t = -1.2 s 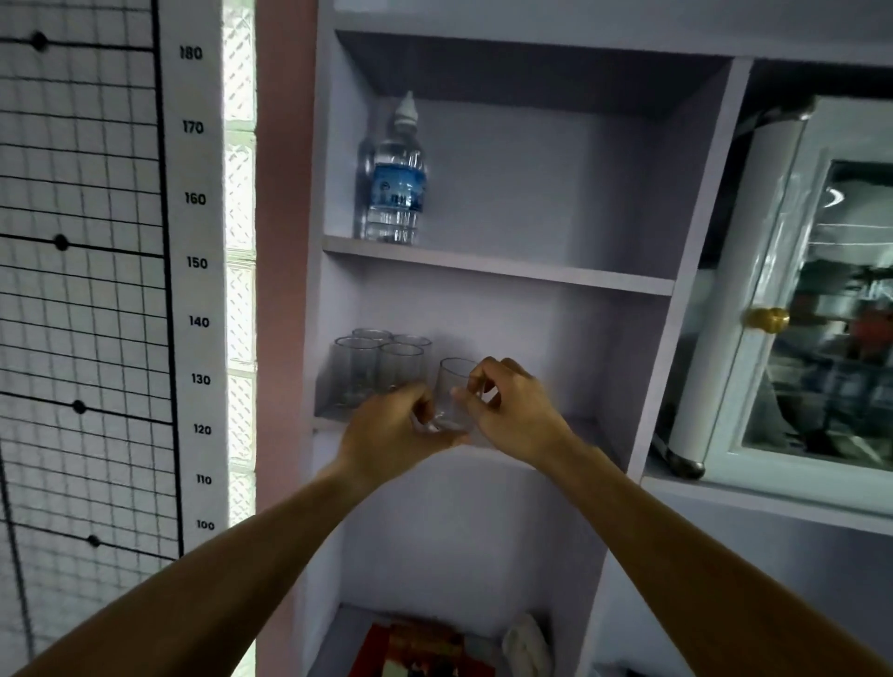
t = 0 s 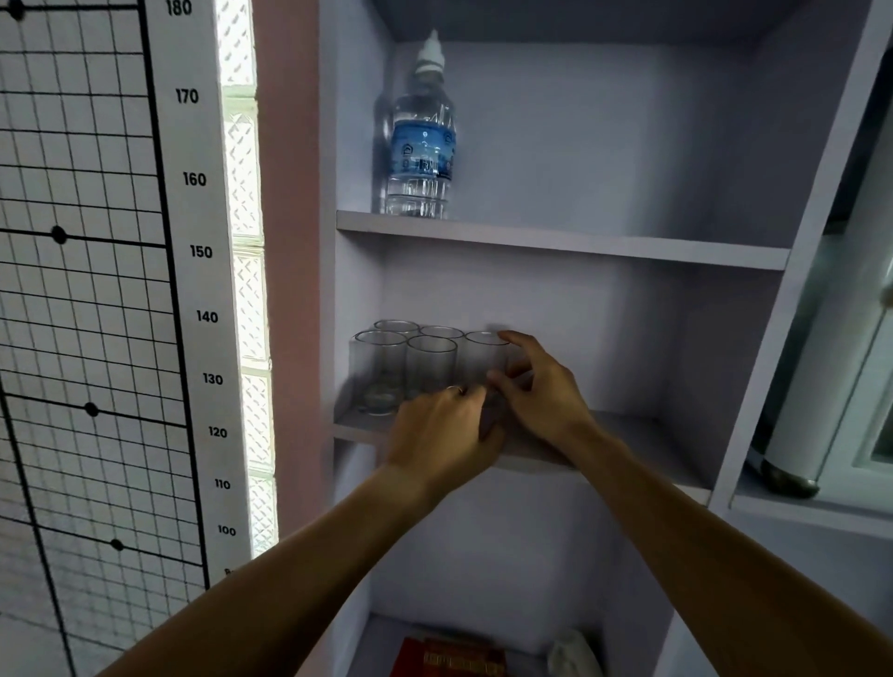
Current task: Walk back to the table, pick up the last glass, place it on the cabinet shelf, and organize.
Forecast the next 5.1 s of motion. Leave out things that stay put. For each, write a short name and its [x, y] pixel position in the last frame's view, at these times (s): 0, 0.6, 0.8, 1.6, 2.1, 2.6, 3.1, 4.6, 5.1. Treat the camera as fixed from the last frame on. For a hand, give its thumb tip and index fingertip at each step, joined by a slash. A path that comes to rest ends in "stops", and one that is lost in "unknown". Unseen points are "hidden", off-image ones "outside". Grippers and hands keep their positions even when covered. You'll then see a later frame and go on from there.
clear drinking glass: [430, 371] [430, 371] [431, 375] [519, 385] [543, 381] [532, 373] stops
clear drinking glass: [378, 371] [378, 371] [378, 371] [378, 371] [378, 371] [378, 371] [382, 367] [582, 389] [583, 381]
left hand: [497, 415]/[485, 396] [430, 409]/[422, 415] [425, 408]/[410, 404] [524, 424]/[494, 408] [520, 409]/[523, 397] [528, 401]/[518, 390] [401, 397]/[385, 408] [576, 407]/[563, 394] [562, 408]/[553, 386]
right hand: [491, 372]/[499, 331] [479, 369]/[472, 342] [448, 379]/[444, 344] [534, 379]/[542, 376] [552, 385]/[564, 348] [551, 385]/[555, 365] [423, 360]/[414, 335] [596, 390]/[607, 363] [590, 394]/[600, 357]

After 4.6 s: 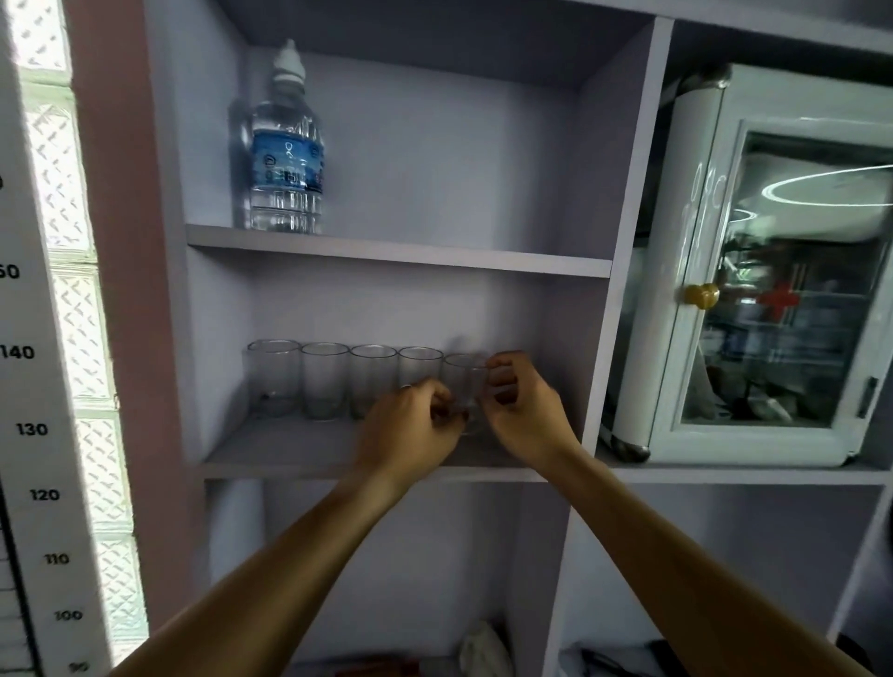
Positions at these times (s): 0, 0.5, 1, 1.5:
left hand: [461, 410]/[449, 399] [448, 412]/[439, 393] [375, 403]/[361, 383] [377, 421]/[359, 402]
right hand: [477, 392]/[485, 366] [474, 396]/[480, 361] [411, 407]/[414, 346] [416, 407]/[416, 349]

